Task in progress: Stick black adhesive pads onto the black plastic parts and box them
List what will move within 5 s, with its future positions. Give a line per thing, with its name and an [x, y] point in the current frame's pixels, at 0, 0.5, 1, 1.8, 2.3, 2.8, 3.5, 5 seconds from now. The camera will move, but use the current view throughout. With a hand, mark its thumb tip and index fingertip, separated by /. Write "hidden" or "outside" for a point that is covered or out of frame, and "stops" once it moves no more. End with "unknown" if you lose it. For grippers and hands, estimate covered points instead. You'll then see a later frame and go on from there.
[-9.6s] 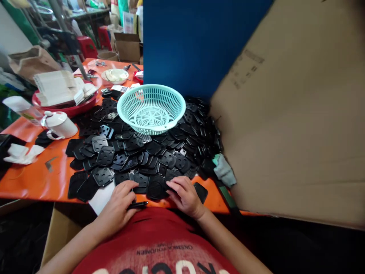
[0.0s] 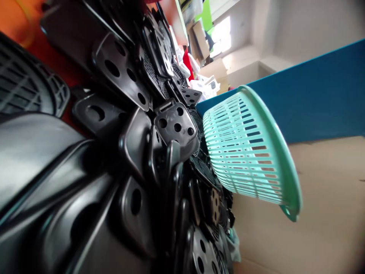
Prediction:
black plastic part with pad: hidden hidden hidden hidden outside [273, 215] hidden hidden

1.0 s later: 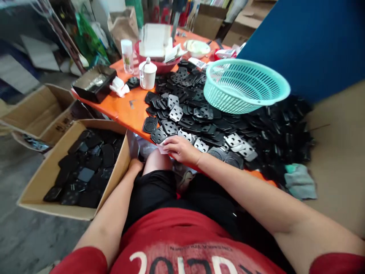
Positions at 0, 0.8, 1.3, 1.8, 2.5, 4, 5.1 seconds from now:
hinged black plastic part: hidden hidden hidden hidden [239, 164] [245, 174] [247, 198]
black plastic part with pad: hidden [206, 190] [260, 177] [315, 125] hidden hidden hidden
left hand: [147, 159]/[144, 157] [217, 195]/[204, 188] [144, 186]/[148, 170] [141, 143]/[140, 143] [193, 152]/[182, 152] [253, 188]/[240, 164] [245, 208]/[248, 182]
right hand: [168, 152]/[163, 153] [214, 199]/[199, 181] [271, 176]/[253, 167] [307, 115]/[319, 111] [236, 173]/[241, 158] [261, 172]/[248, 170] [251, 192]/[243, 194]

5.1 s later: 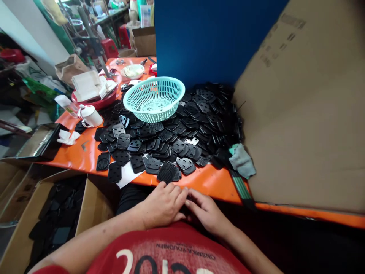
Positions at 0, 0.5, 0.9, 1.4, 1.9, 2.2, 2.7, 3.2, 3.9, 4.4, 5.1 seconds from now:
grey-green cloth: [242, 161] [242, 161] [242, 161] [242, 161] [234, 154] [237, 157] [190, 197] [176, 207] [173, 217] [211, 179] [222, 179]
dark green-striped hand tool: [242, 189] [242, 189] [242, 189] [242, 189] [242, 189] [242, 189] [242, 189] [242, 189] [242, 189] [241, 194] [240, 201]
hinged black plastic part: [186, 205] [182, 201] [166, 181] [166, 181] [167, 181] [166, 181] [166, 178] [170, 183] [180, 185] [183, 196] [183, 192]
left hand: [187, 216]/[186, 188] [176, 213]/[180, 184] [150, 159]/[157, 157] [154, 162]/[167, 164] [154, 161]/[172, 163] [154, 161]/[171, 164] [155, 159]/[175, 161] [165, 170]/[185, 176] [172, 174]/[186, 189] [183, 182]/[188, 193] [193, 190]/[189, 185]
right hand: [184, 200]/[184, 202] [183, 200]/[183, 196] [175, 196]/[180, 192] [166, 203]/[165, 193] [226, 160]/[228, 148] [242, 156]/[241, 155] [206, 200]/[201, 200] [179, 198]/[173, 196] [179, 202]/[170, 198] [221, 173]/[219, 167] [236, 204]/[246, 182]

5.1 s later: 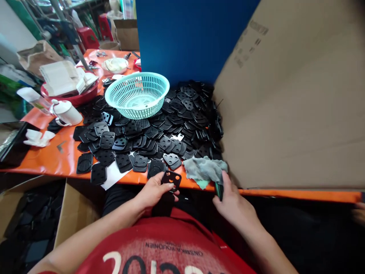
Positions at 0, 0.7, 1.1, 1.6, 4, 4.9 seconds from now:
dark green-striped hand tool: [220, 190] [184, 199] [177, 197] [191, 187] [176, 176] [159, 173]
hinged black plastic part: [169, 186] [163, 179] [160, 184] [155, 191] [60, 159] [60, 159]
hinged black plastic part: [99, 174] [99, 174] [99, 174] [99, 174] [94, 176] [148, 187]
left hand: [179, 184]/[175, 180] [160, 186]/[165, 179] [156, 191]/[162, 179] [153, 171]/[158, 175] [99, 185]/[89, 170] [155, 198]/[147, 172]
right hand: [216, 192]/[224, 172] [189, 208]/[178, 192] [184, 204]/[173, 190] [186, 190]/[184, 184] [168, 181]/[172, 178] [150, 184]/[152, 175]

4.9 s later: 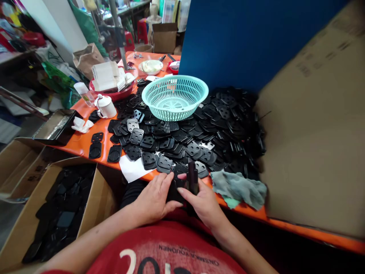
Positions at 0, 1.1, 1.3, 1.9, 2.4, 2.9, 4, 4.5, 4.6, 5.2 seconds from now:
grey-green cloth: [240, 188] [240, 188] [240, 188] [240, 188] [245, 183] [184, 185] hidden hidden hidden [246, 188]
dark green-striped hand tool: [193, 179] [198, 182] [202, 181] [198, 187] [228, 191] [196, 192] hidden hidden hidden hidden
hinged black plastic part: [176, 190] [179, 188] [180, 189] [172, 178] [170, 180] [179, 170] [99, 138] [96, 144] stops
ribbed black plastic part: [115, 154] [115, 154] [115, 154] [115, 154] [115, 154] [115, 154] [115, 154] [115, 154] [116, 152] [171, 181]
left hand: [180, 203]/[174, 174] [185, 209]/[183, 172] [174, 189]/[176, 169] [156, 154]/[174, 159] [165, 164]/[175, 172] [175, 164]/[196, 172] [108, 142]/[98, 139] [125, 153]/[112, 145] [126, 157]/[114, 147] [161, 171]/[173, 176]
right hand: [178, 187]/[179, 179] [183, 190]/[183, 180] [183, 189]/[186, 180] [182, 190]/[184, 182] [230, 192]/[228, 184] [189, 192]/[186, 188] unknown

